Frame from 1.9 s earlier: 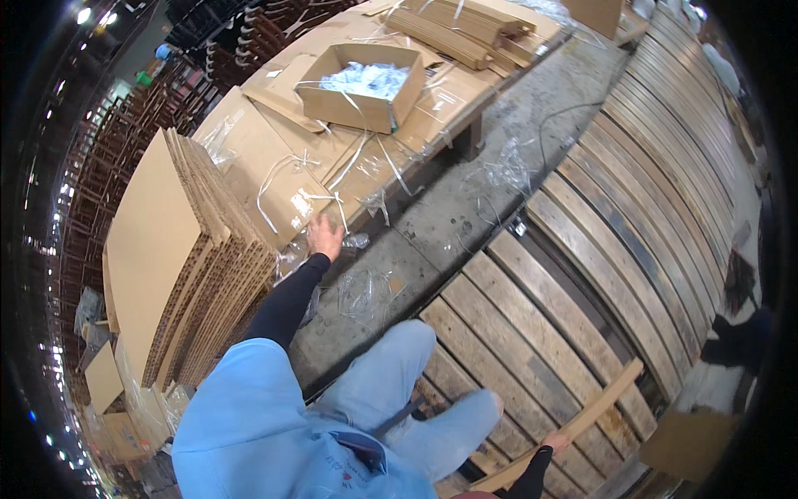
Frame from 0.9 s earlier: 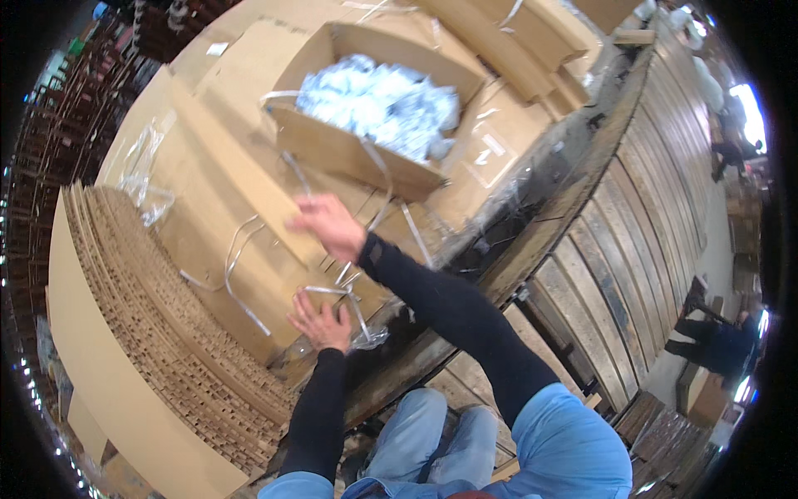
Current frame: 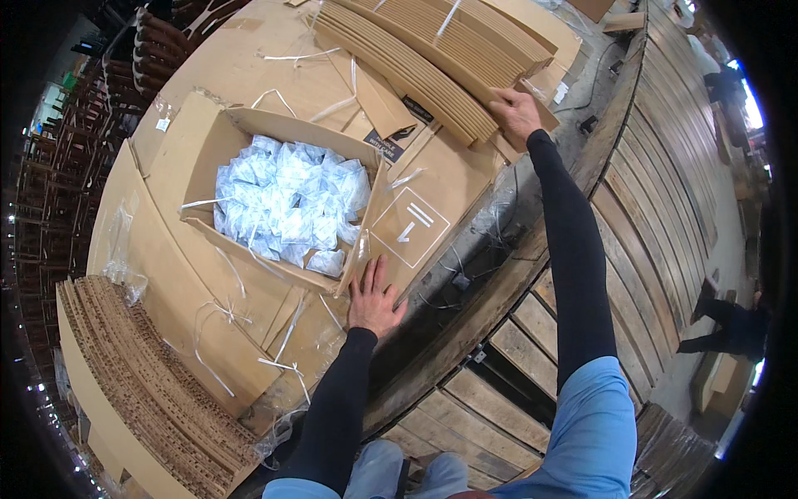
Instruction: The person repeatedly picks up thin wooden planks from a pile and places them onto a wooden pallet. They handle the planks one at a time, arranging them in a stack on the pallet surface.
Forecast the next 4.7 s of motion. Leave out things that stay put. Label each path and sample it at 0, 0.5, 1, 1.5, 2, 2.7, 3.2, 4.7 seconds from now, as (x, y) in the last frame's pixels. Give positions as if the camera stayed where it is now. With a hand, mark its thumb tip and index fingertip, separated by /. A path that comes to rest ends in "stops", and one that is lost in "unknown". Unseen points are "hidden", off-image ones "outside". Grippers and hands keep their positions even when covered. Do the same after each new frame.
bundle of nested brown edge strips: (405, 74) (405, 74) (389, 71) (386, 73) (489, 304) (569, 492) (549, 471) hidden
left hand: (406, 300)/(394, 285) (405, 302)/(393, 288) (408, 304)/(397, 294) (412, 303)/(399, 294) (405, 285)/(392, 267) (324, 450)/(314, 434) (390, 443)/(381, 426) (441, 269)/(423, 256)
right hand: (499, 103)/(496, 88) (482, 115)/(476, 102) (413, 135)/(446, 82) (426, 137)/(443, 85) (518, 386)/(505, 323) outside (498, 493)/(503, 492) (369, 97)/(384, 56)

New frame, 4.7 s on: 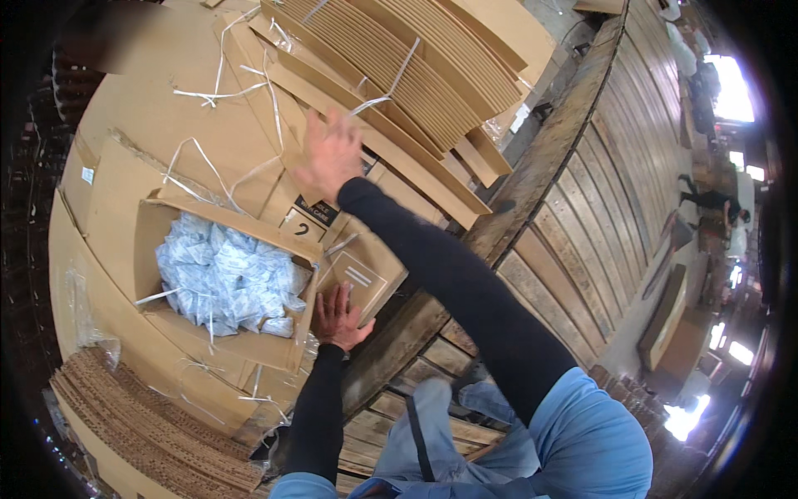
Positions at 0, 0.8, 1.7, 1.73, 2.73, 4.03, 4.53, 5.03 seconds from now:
small bundle of brown edge strips: (440, 47) (440, 47) (433, 38) (432, 39) (588, 347) (559, 385) stops
thick bundle of brown edge strips: (387, 75) (387, 75) (387, 75) (387, 75) (387, 75) (387, 75) (447, 125) (440, 110)
left hand: (370, 320)/(355, 309) (373, 321)/(359, 313) (359, 327)/(344, 317) (358, 327)/(343, 317) (355, 286)/(334, 276) (397, 252)/(369, 243) (398, 247)/(371, 241) (395, 246)/(369, 239)
right hand: (301, 163)/(321, 108) (412, 118)/(440, 67) (437, 86)/(461, 53) (436, 84)/(459, 50) (548, 379)/(564, 370) (440, 139)/(449, 111) (479, 179)/(501, 147) (460, 165)/(486, 127)

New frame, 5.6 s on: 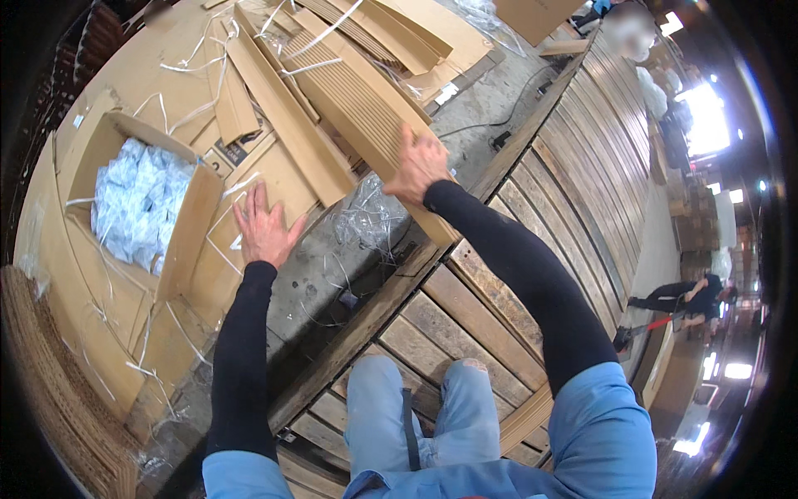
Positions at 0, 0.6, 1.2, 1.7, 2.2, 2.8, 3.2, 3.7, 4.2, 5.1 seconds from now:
thick bundle of brown edge strips: (365, 115) (517, 349) (527, 416) (549, 370) stops
wide angled brown edge strip: (287, 115) (287, 115) (287, 115) (279, 131) (364, 311) (284, 363) (277, 427) (589, 406) (549, 433) hidden
narrow angled brown edge strip: (286, 77) (286, 77) (286, 77) (280, 90) (395, 335) (463, 424) (577, 397) (600, 406) (569, 432) hidden
left hand: (299, 218)/(276, 213) (512, 357)/(527, 347) (296, 225)/(279, 214) (271, 227)/(256, 222) (310, 261)/(315, 242) (315, 323)/(291, 304) (295, 452)/(273, 403) (563, 437)/(561, 391) (535, 462)/(532, 440) (340, 176)/(318, 172)
right hand: (387, 186)/(407, 123) (524, 445)/(552, 386) (506, 416)/(532, 408) (280, 122)/(307, 105) (453, 386)/(439, 370) (469, 443)/(467, 398) (547, 442)/(559, 396) (502, 478)/(544, 432) (512, 465)/(528, 453) (479, 131)/(497, 110)

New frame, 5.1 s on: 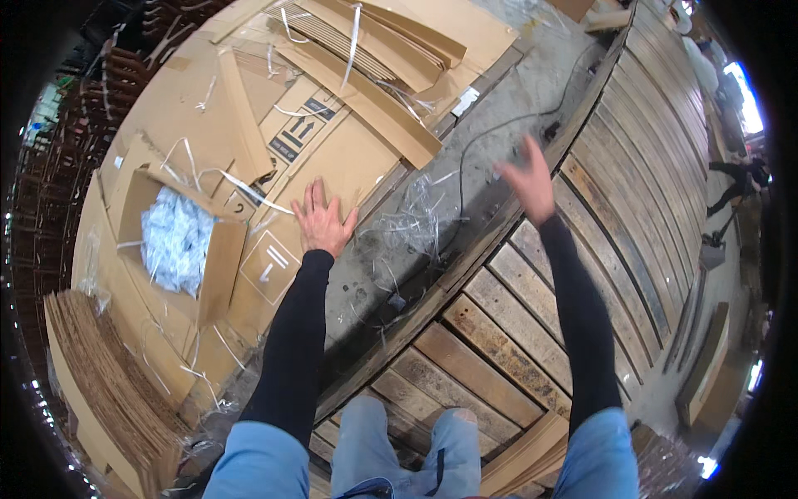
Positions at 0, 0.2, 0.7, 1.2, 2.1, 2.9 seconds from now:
loose stack of brown edge strips: (374, 44) (374, 44) (354, 34) (361, 45) (376, 72) (388, 85)
left hand: (359, 213)/(340, 207) (363, 216)/(345, 214) (363, 222)/(344, 225) (365, 221)/(347, 222) (366, 221)/(350, 215) (365, 213)/(351, 200)
right hand: (501, 168)/(528, 137) (433, 87)/(452, 54) (417, 97)/(437, 52) (429, 78)/(427, 44) (388, 98)/(426, 77) (408, 98)/(428, 74)

